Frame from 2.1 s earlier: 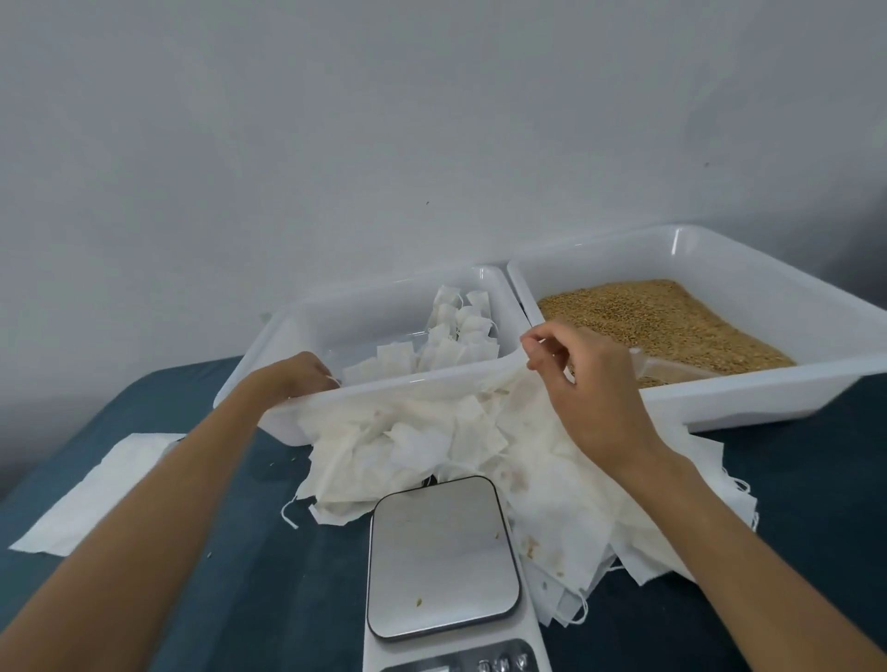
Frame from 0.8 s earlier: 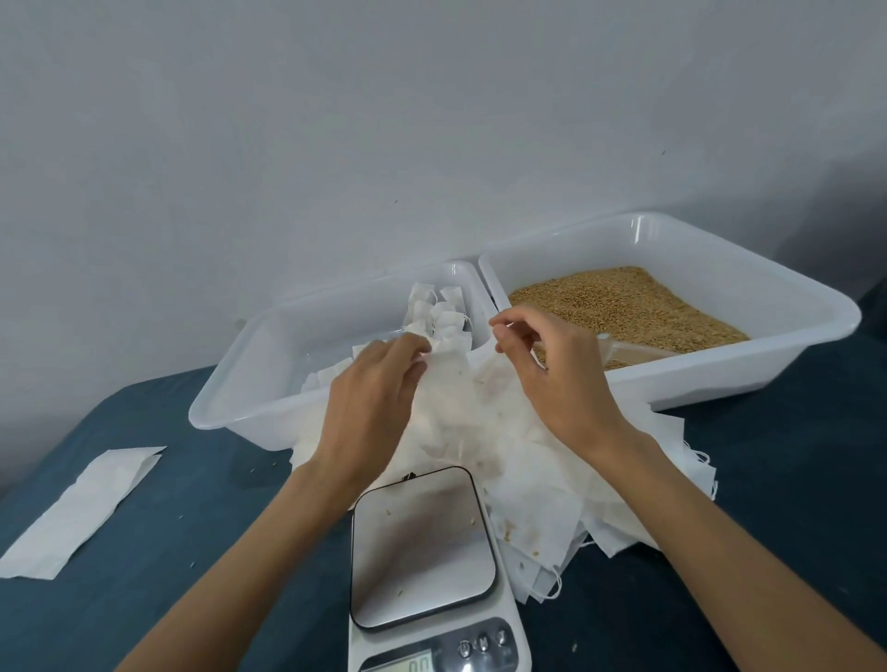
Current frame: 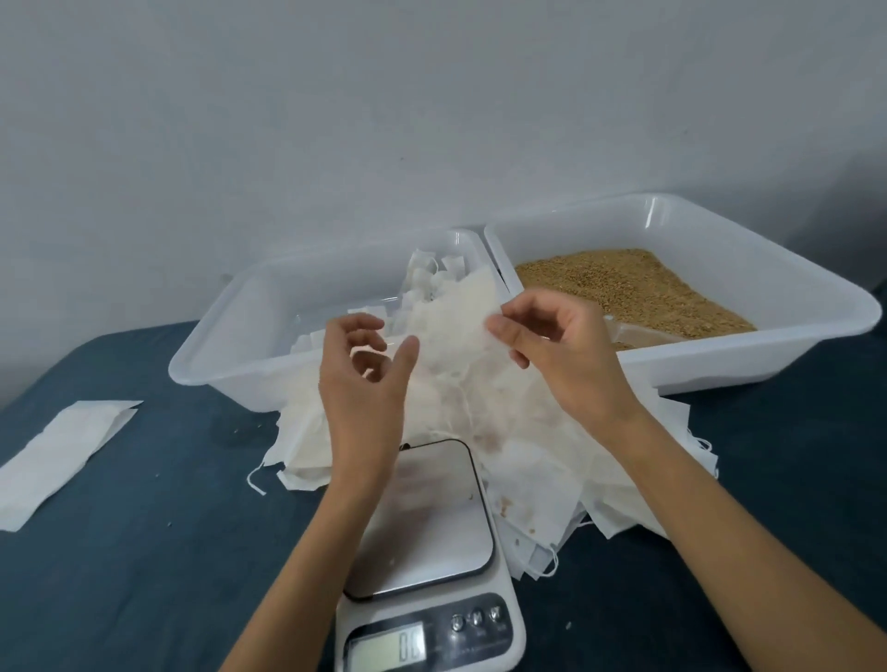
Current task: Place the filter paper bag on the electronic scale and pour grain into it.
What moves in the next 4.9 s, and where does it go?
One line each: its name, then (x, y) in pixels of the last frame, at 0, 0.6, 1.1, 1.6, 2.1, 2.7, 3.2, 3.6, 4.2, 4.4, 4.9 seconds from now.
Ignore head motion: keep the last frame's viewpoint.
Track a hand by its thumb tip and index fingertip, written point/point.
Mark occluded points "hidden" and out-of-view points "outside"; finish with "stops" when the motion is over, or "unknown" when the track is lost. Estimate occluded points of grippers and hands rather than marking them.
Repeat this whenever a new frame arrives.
white drawstring filter paper bag: (455, 321) (467, 321) (456, 326) (461, 342) (466, 340) (445, 341) (450, 341) (450, 344) (471, 392) (466, 398) (437, 423)
clear plastic scoop: (626, 333) (626, 333) (626, 333) (626, 333) (626, 333) (626, 333) (626, 333) (626, 333) (626, 333) (626, 333) (595, 326)
left hand: (409, 339)/(389, 332) (423, 345)/(432, 327) (424, 349)/(424, 326) (450, 355)/(452, 355) (463, 364)/(473, 353) (431, 340)/(439, 342) (407, 332)/(420, 339) (402, 331)/(407, 319) (506, 402)/(502, 359) (501, 407)/(496, 369) (488, 421)/(477, 389)
right hand: (488, 323)/(498, 330) (493, 324)/(511, 330) (473, 334)/(488, 315) (471, 340)/(494, 337) (460, 339)/(463, 336) (492, 316)/(498, 324) (478, 321)/(507, 363) (491, 310)/(494, 338) (466, 349)/(473, 383) (575, 239)/(560, 277) (644, 348)/(644, 340)

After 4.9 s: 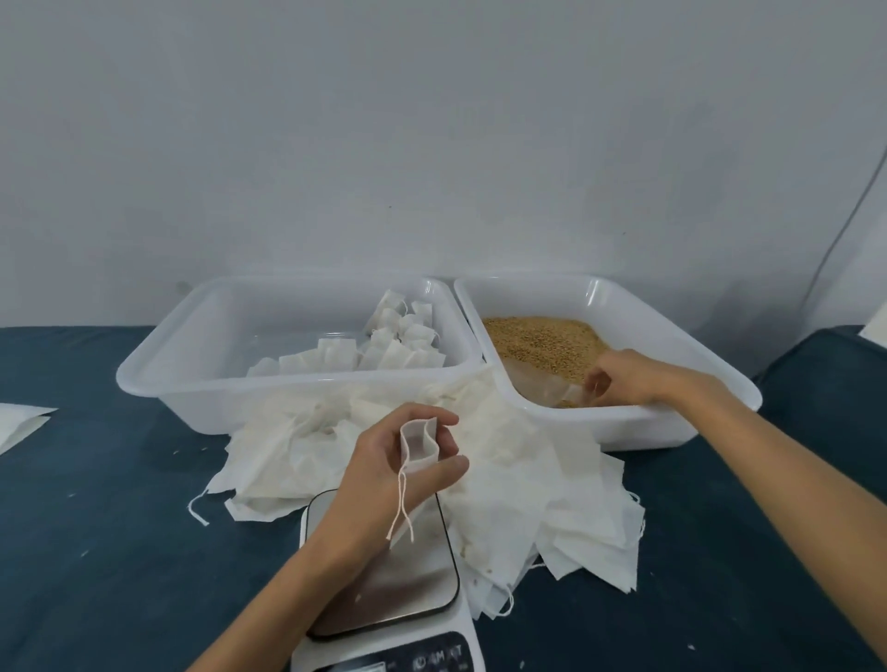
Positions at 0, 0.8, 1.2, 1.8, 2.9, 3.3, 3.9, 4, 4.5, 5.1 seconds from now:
clear plastic scoop: (546, 385) (542, 358) (554, 357) (543, 345) (487, 403) (481, 400) stops
left hand: (465, 462)/(458, 431) (474, 472)/(462, 436) (463, 459)/(450, 430) (467, 467)/(457, 436) (473, 469)/(458, 430) (472, 471)/(456, 424) (469, 468)/(450, 422) (467, 469)/(448, 421) stops
right hand: (587, 409)/(587, 403) (580, 363)/(577, 355) (589, 362)/(604, 361) (583, 361)/(575, 356) (561, 375)/(543, 352) (557, 367)/(541, 341) (553, 367)/(536, 346) stops

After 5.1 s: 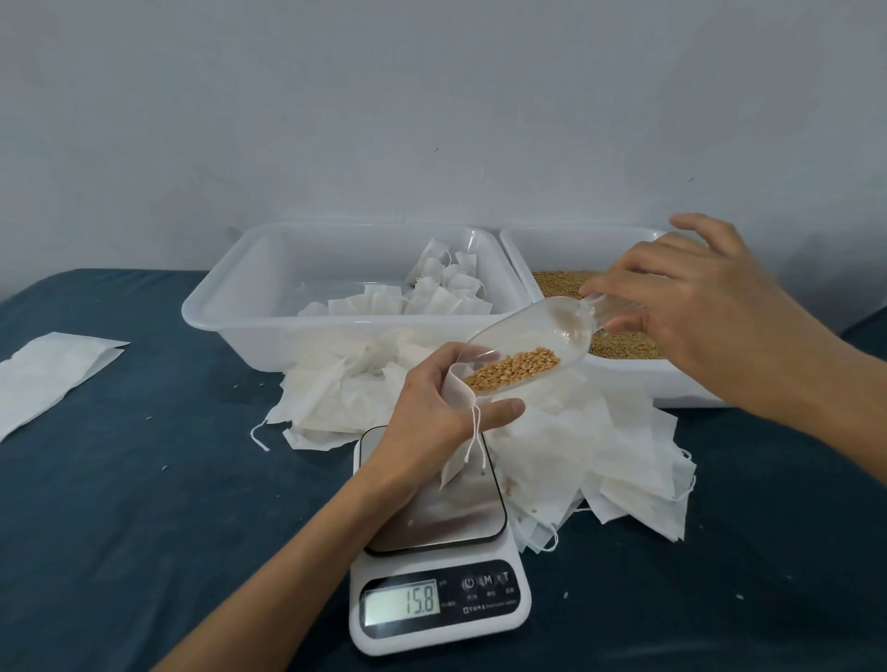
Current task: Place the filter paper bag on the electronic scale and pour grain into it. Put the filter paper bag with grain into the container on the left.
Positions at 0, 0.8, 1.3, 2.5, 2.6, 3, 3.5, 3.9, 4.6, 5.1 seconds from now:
white drawstring filter paper bag: (460, 409) (459, 412) (458, 413) (460, 417) (459, 416) (462, 416) (458, 433) (360, 297) hidden hidden
clear plastic scoop: (534, 341) (533, 341) (533, 339) (533, 336) (535, 335) (575, 301) (589, 334) (598, 334) stops
left hand: (522, 405)/(501, 357) (520, 404)/(498, 355) (519, 406)/(499, 357) (519, 402)/(497, 357) (518, 404)/(496, 358) (512, 400)/(494, 356) (471, 376)/(497, 387) (342, 231)/(381, 258) (275, 320)/(270, 315) (437, 346)/(444, 346)
right hand: (615, 313)/(596, 288) (620, 311)/(599, 286) (623, 309)/(598, 284) (619, 296)/(595, 275) (618, 292)/(598, 275) (638, 317)/(633, 290) (622, 340)/(640, 338) (505, 311)/(498, 322) (533, 313)/(514, 323) (531, 314)/(514, 325)

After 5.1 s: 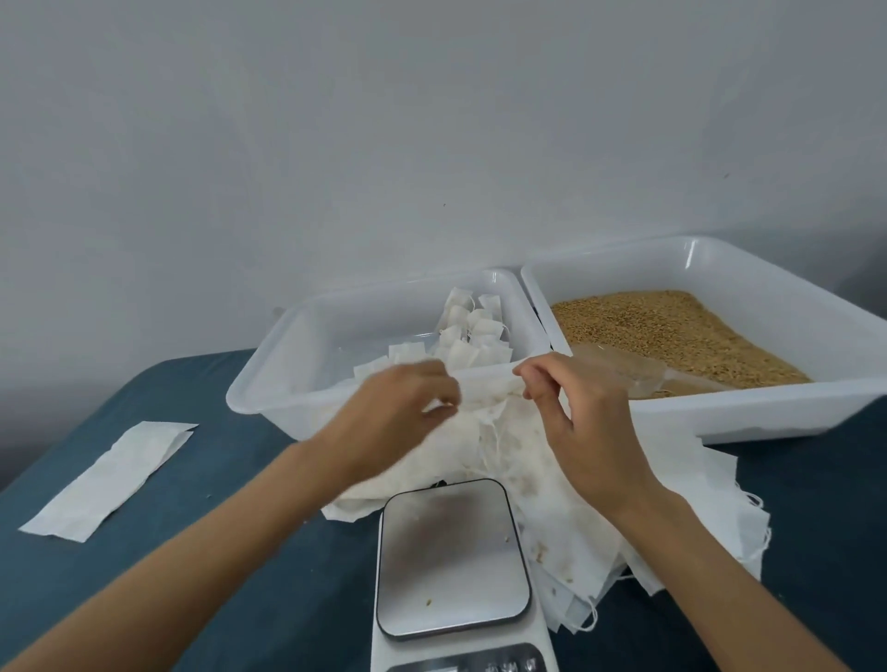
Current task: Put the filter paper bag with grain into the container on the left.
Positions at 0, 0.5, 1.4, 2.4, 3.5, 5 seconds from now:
white drawstring filter paper bag: hidden (453, 393) (483, 399) (491, 384) (484, 401) (490, 398)
left hand: (449, 406)/(456, 404) (430, 377)/(414, 412) (462, 398)/(446, 427) (469, 401)/(481, 405) (479, 418)/(470, 406) (466, 433)/(490, 381)
right hand: (531, 366)/(520, 378) (503, 381)/(498, 361) (514, 384)/(500, 381) (512, 382)/(517, 376) (498, 394)/(504, 365) (513, 385)/(517, 382)

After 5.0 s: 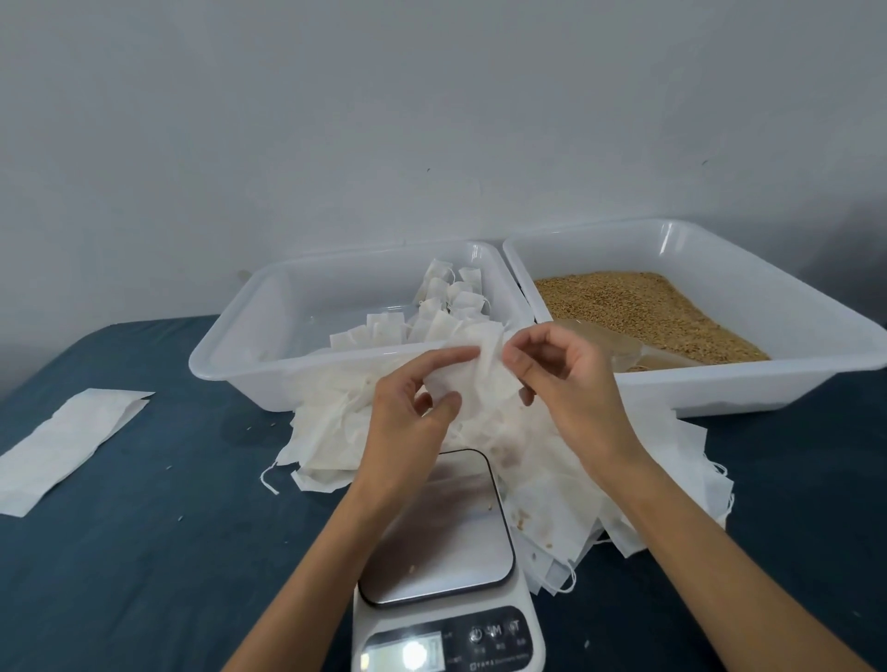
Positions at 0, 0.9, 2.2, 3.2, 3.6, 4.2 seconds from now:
white drawstring filter paper bag: (478, 367) (483, 371) (468, 375) (458, 394) (455, 387) (470, 382)
left hand: (452, 403)/(480, 350) (481, 379)/(478, 384) (468, 380)/(468, 375) (463, 376)/(465, 388) (465, 387)/(463, 375) (464, 385)/(455, 364)
right hand: (502, 355)/(507, 352) (487, 373)/(487, 373) (496, 377)/(500, 371) (504, 385)/(497, 379) (489, 391)/(492, 385) (488, 396)/(501, 393)

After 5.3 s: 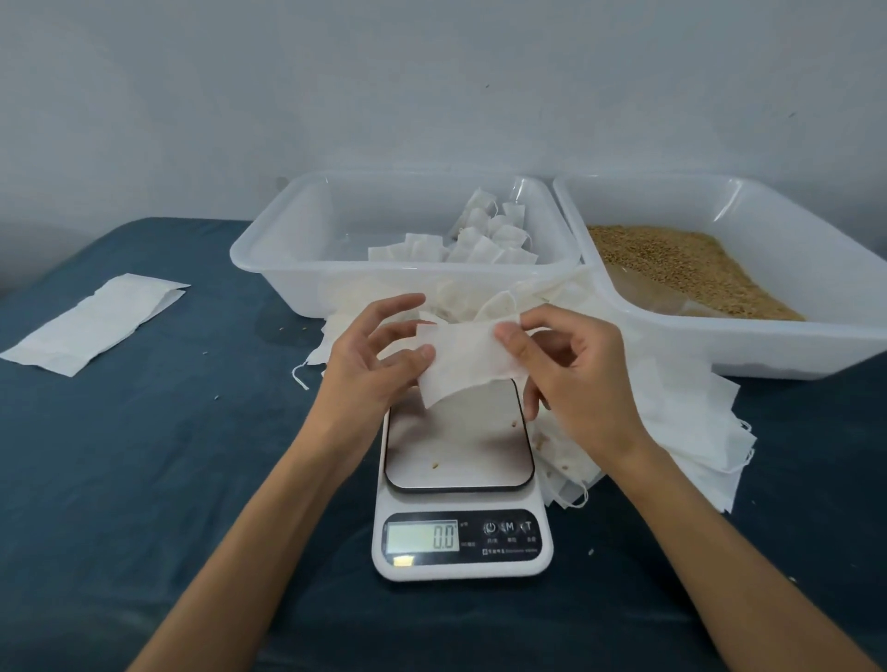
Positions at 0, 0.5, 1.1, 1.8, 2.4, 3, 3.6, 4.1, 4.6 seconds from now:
white drawstring filter paper bag: (468, 359) (462, 375) (431, 356) (483, 351) (468, 358) (464, 363) (466, 365) (468, 370) (471, 371)
clear plastic scoop: (649, 292) (649, 292) (649, 292) (649, 291) (672, 287) (690, 268) (581, 285) (555, 302) (542, 301)
left hand: (432, 349)/(426, 299) (490, 394)/(474, 317) (459, 368)/(460, 343) (529, 357)/(519, 335) (517, 359)/(502, 343) (510, 362)/(503, 330) (517, 368)/(502, 331) (523, 372)/(504, 328) (524, 375)/(501, 328)
right hand: (502, 325)/(505, 345) (495, 326)/(489, 364) (719, 218)/(682, 244) (693, 316)/(697, 312) (708, 301)/(719, 288) (758, 288)/(754, 279) (658, 288)/(639, 275) (655, 276)/(626, 258) (649, 263)/(617, 241)

